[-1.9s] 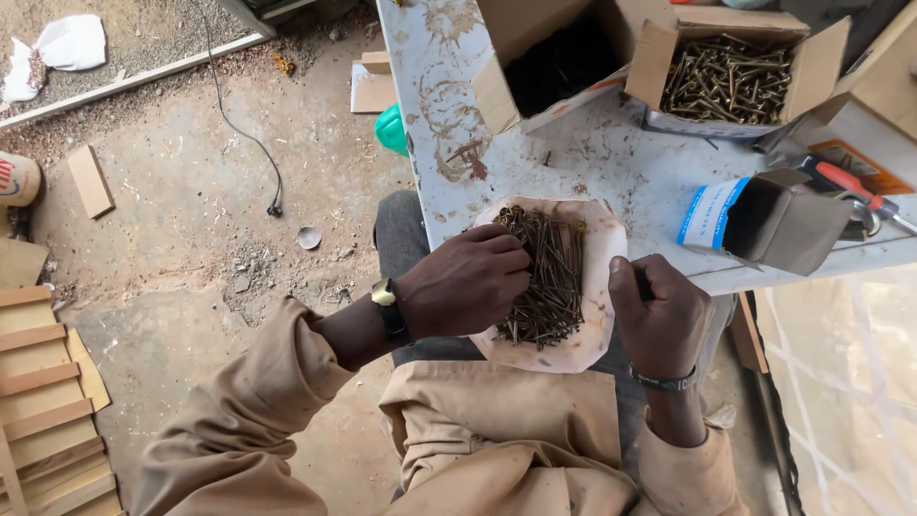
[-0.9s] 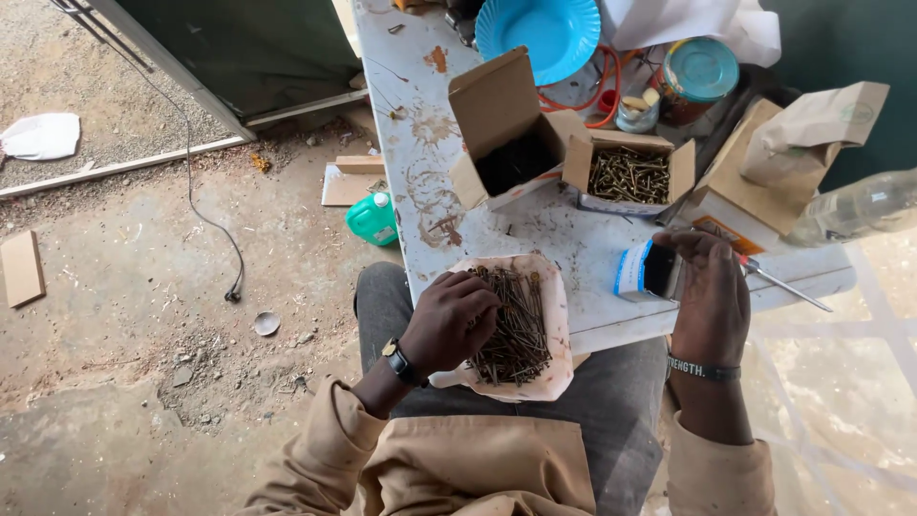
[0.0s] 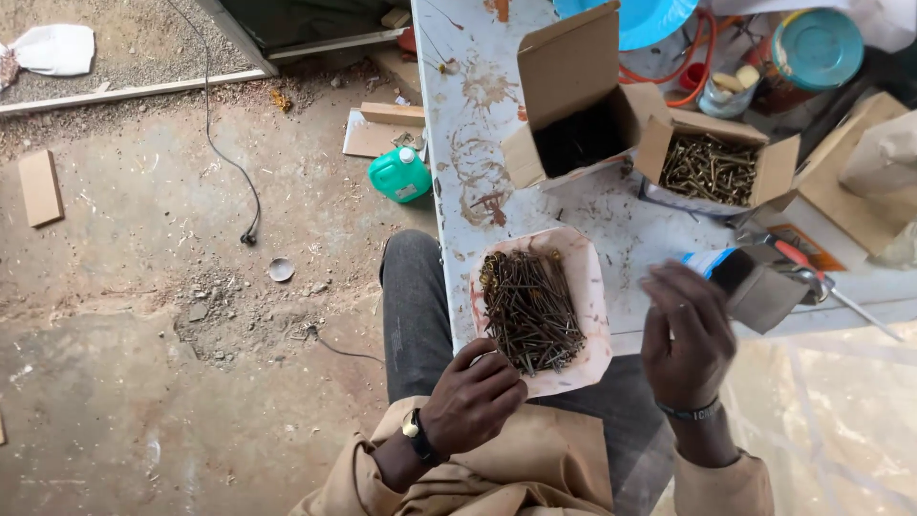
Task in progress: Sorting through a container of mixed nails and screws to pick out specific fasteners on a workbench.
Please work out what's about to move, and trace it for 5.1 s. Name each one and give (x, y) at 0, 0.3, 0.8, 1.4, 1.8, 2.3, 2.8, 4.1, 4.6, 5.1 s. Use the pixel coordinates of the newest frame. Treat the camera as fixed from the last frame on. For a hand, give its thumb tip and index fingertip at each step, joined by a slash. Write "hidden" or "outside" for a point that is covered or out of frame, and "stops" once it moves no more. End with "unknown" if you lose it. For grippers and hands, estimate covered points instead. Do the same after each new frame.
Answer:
white plastic tub of nails: (542, 311) (526, 316) (510, 310) (496, 319) (493, 318) (492, 326) (493, 340) (493, 68) stops
cardboard box of black screws: (580, 125) (580, 125) (580, 125) (580, 125) (580, 125) (580, 125) (580, 125) (580, 125) (573, 150) (548, 305)
left hand: (517, 384)/(519, 393) (513, 396)/(509, 384) (510, 393)/(504, 384) (511, 393)/(501, 386) (512, 391)/(504, 385) (497, 397)/(494, 402) (464, 415)/(465, 422) (579, 166)/(613, 134) (562, 217)/(584, 208) (526, 363)/(545, 354)
right hand: (664, 292)/(645, 282) (612, 313)/(597, 303) (529, 340)/(505, 322) (506, 306)/(512, 300) (493, 319)/(510, 310) (533, 261)/(533, 256) (564, 226)/(561, 210) (587, 418)/(585, 411) (602, 420)/(600, 414) (581, 407)/(579, 399)

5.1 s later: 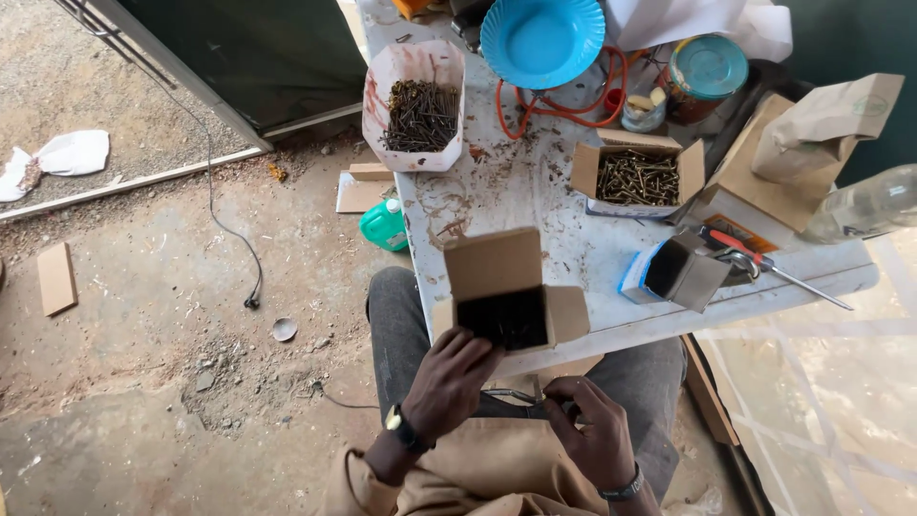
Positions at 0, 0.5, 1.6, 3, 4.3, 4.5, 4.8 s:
cardboard box of black screws: (502, 305) (489, 316) (467, 312) (476, 314) (474, 299) (473, 307) (468, 307)
left hand: (487, 360)/(504, 351) (466, 386)/(479, 382) (463, 356)/(470, 388) (448, 354)/(461, 381) (446, 333)/(441, 371) (448, 337)/(440, 372) (433, 341)/(452, 358)
right hand: (550, 403)/(547, 395) (562, 405)/(557, 400) (501, 315)/(489, 321) (561, 299)/(560, 301) (464, 323)/(460, 325) (473, 320)/(468, 313) (491, 325)/(485, 316)

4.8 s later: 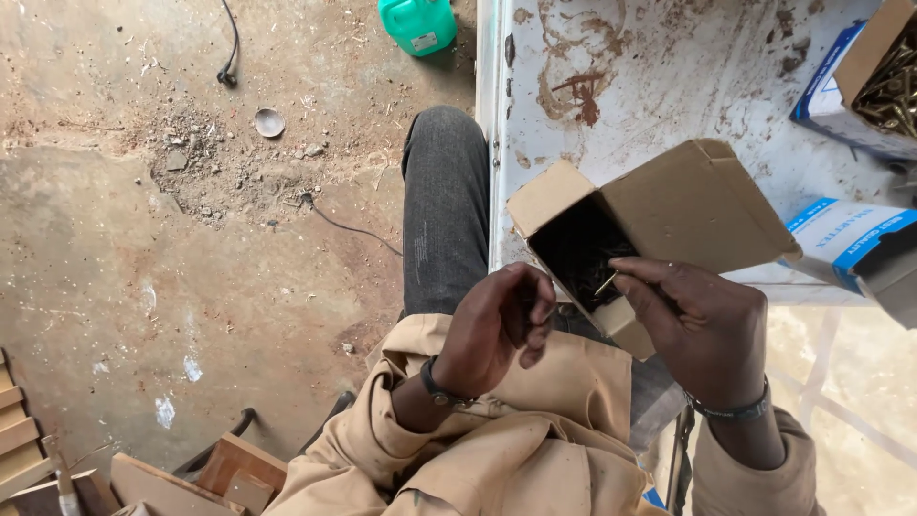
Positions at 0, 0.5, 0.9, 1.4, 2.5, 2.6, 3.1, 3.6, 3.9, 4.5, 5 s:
cardboard box of black screws: (602, 251) (602, 251) (602, 251) (652, 246) (618, 249) (618, 249) (612, 258) (610, 262) (610, 262) (626, 260) (621, 269)
single brass screw: (606, 282) (591, 311) hidden hidden hidden hidden hidden hidden hidden hidden hidden
left hand: (524, 266)/(549, 299) (510, 280)/(567, 296) (525, 281)/(552, 273) (620, 271)/(633, 253) (568, 291)/(542, 213) (586, 313)/(545, 233) (578, 313)/(541, 259) (574, 316)/(538, 261) (570, 317)/(539, 260) (573, 326)/(553, 265) (576, 320)/(551, 265)
right hand: (624, 277)/(617, 261) (605, 312)/(603, 294) (746, 345)/(758, 342) (679, 347)/(680, 344) (633, 283)/(629, 260) (611, 285)/(631, 250) (627, 284)/(636, 263) (652, 284)/(659, 274) (617, 329)/(620, 311) (588, 317)/(566, 287) (618, 336)/(637, 316)

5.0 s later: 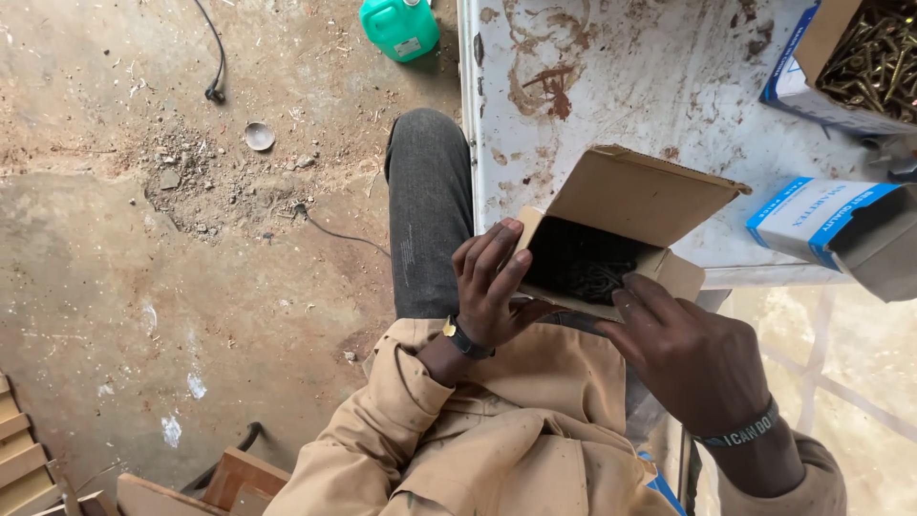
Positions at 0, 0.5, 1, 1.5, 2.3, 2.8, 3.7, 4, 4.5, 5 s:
cardboard box of brass screws: (855, 64) (855, 64) (855, 64) (855, 64) (855, 64) (868, 49) (783, 99) (776, 102) (789, 109) (789, 109)
left hand: (557, 307)/(527, 254) (557, 305)/(526, 254) (558, 306)/(528, 254) (563, 305)/(529, 257) (569, 306)/(533, 258) (579, 298)/(530, 265) (583, 302)/(534, 267) (582, 301)/(533, 268) (567, 311)/(521, 265) (558, 306)/(514, 257)
right hand: (601, 320)/(618, 300) (583, 323)/(573, 286) (573, 317)/(595, 262) (619, 323)/(624, 293) (640, 329)/(640, 300) (848, 127)/outside (875, 50)/(896, 29) (852, 76)/(839, 61) outside outside

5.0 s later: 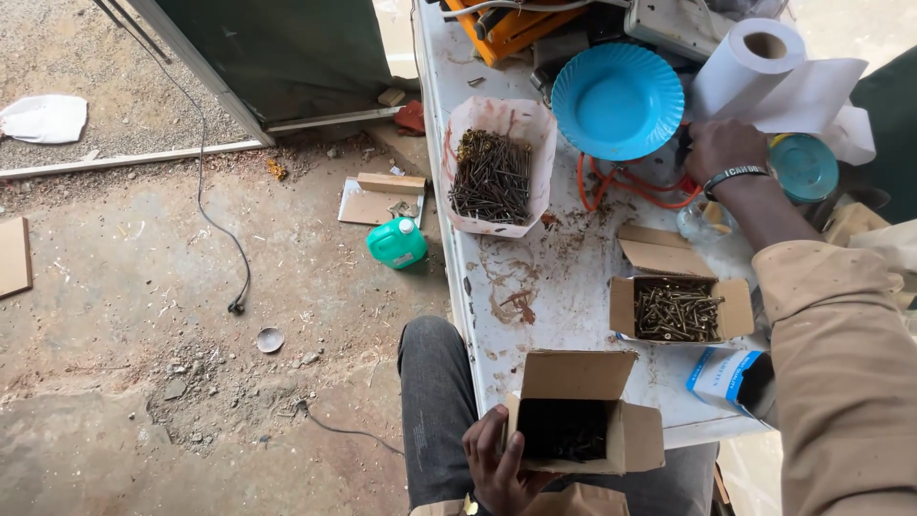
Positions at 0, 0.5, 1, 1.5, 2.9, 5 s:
cardboard box of black screws: (569, 420) (572, 418) (574, 415) (572, 412) (572, 377) (562, 346)
left hand: (558, 474)/(516, 434) (563, 471)/(518, 435) (570, 474)/(525, 439) (575, 472)/(528, 440) (567, 415)/(530, 351) (483, 80)/(483, 80)
right hand: (697, 153)/(693, 141) (706, 151)/(710, 149) (696, 155)/(703, 149) (689, 157)/(700, 151) (655, 498)/(656, 481) unknown

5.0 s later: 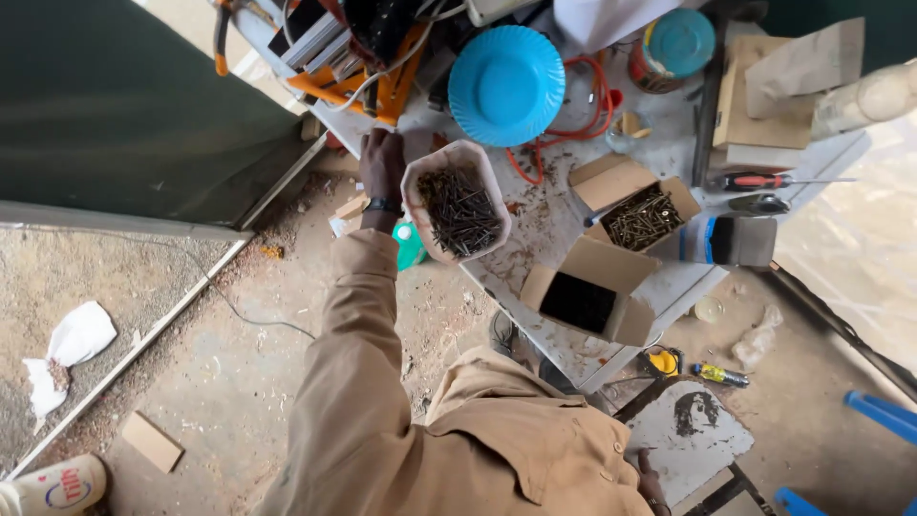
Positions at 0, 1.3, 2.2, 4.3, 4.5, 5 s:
white paper roll: (599, 17) (599, 17) (599, 17) hidden hidden outside
left hand: (401, 140)/(401, 140) (656, 303)/(666, 304) (698, 120)/(699, 126) outside outside outside

